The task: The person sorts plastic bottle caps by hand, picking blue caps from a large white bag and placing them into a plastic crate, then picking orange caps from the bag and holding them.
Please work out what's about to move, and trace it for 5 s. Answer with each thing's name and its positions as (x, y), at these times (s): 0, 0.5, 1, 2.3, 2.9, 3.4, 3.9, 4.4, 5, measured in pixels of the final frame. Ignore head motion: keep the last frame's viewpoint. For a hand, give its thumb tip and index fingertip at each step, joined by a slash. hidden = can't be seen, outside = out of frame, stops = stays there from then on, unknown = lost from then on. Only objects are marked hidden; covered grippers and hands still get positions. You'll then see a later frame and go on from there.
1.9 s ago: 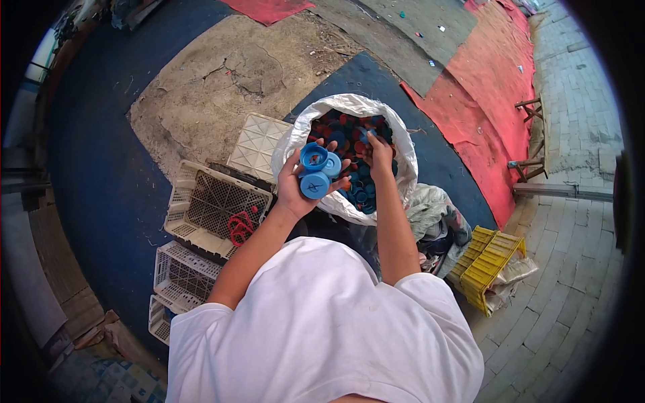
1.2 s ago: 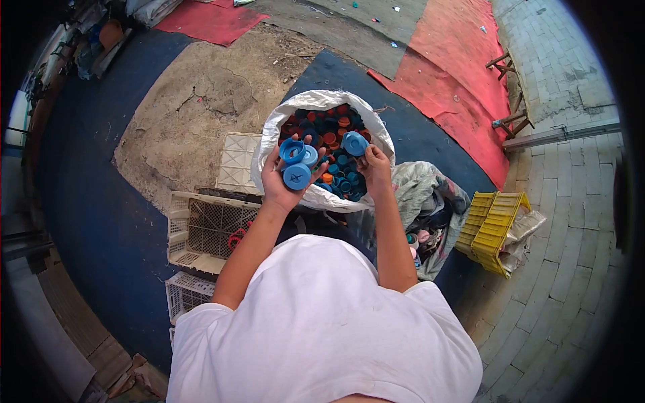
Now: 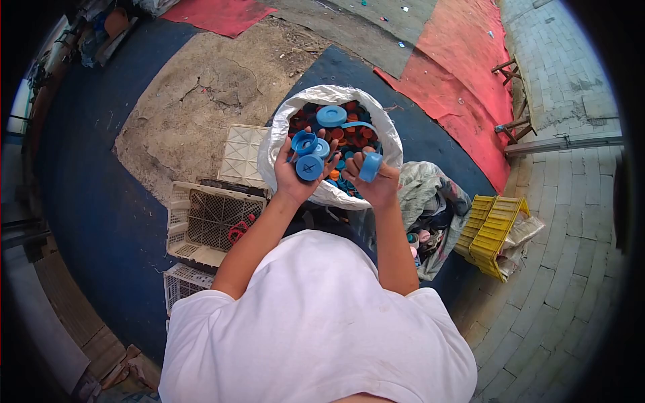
bunch of blue plastic caps: (309, 155) (314, 152) (313, 148) (332, 145) (341, 143) (342, 166) (280, 213) (243, 332) (262, 382)
blue cap with strap: (355, 131) (342, 150) (328, 123) (350, 138) (357, 141) (361, 149) (279, 201) (234, 342) (253, 395)
left hand: (287, 137)/(309, 128) (289, 131)/(317, 122) (290, 127)/(317, 122) (315, 127)/(328, 120) (351, 146)/(341, 127) (359, 172)/(335, 137) (257, 235)/(256, 204) (232, 359)/(225, 342) outside/(247, 395)
right hand: (382, 161)/(373, 159) (356, 163)/(349, 169) (355, 172)/(363, 172) (353, 142)/(360, 129) (360, 142)/(359, 133) (374, 150)/(360, 147) (278, 214)/(286, 173) (236, 355)/(224, 330) (258, 396)/(245, 389)

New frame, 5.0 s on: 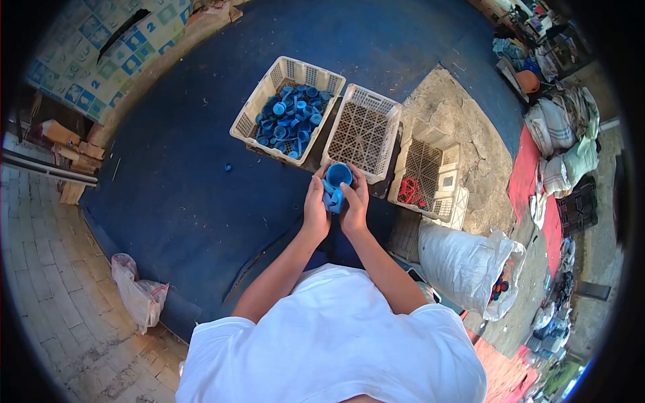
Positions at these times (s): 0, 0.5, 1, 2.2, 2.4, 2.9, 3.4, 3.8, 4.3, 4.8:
bunch of blue plastic caps: (336, 190) (297, 144) (272, 131) (269, 122) (269, 122) hidden hidden hidden hidden hidden
blue cap with strap: (339, 175) (298, 126) hidden hidden hidden hidden hidden hidden hidden hidden
left hand: (312, 175)/(329, 163) (275, 129)/(290, 124) (258, 119)/(266, 118) (234, 110)/(243, 112) (239, 110)/(247, 111) (280, 111)/(286, 113) (374, 168)/(377, 174) (429, 212)/(431, 218) (488, 258)/(485, 262) (500, 274)/(504, 273)
right hand: (343, 185)/(347, 166) (302, 127)/(303, 120) (268, 108)/(274, 110) (272, 109)/(275, 112) (291, 117)/(292, 120) (329, 164)/(329, 164) (394, 236)/(395, 233) (431, 286)/(430, 283) (466, 287)/(464, 286) (497, 295)/(500, 293)

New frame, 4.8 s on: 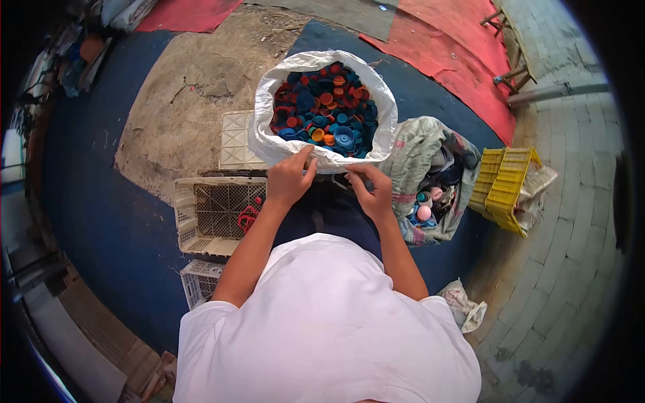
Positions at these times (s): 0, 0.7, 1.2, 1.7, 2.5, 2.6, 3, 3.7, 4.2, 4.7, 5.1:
light orange bottle cap: (317, 135) (314, 137) (321, 127) (296, 158) (282, 167) (280, 165) (285, 165) (296, 157) (291, 163) (290, 160) (288, 156)
small orange bottle cap: (329, 139) (329, 139) (329, 139) (329, 139) (329, 139) (329, 139) (329, 139) (290, 162) stops
left hand: (314, 162)/(311, 147) (307, 186)/(303, 184) (295, 141)/(288, 128) (290, 140)/(297, 139) (274, 150)/(286, 144) (274, 149)/(285, 143) (280, 149)/(291, 143) (277, 142)/(290, 131) (272, 149)/(287, 139) (275, 149)/(289, 137) (277, 142)/(289, 134)
right hand: (352, 175)/(348, 169) (323, 139)/(320, 136) (325, 133)/(324, 129) (314, 147)/(313, 139) (327, 105)/(327, 91) (329, 107)/(326, 91) (331, 121)/(319, 103) (310, 161)/(305, 131) (330, 147)/(326, 140) (330, 144)/(327, 136) (320, 136)/(322, 118)

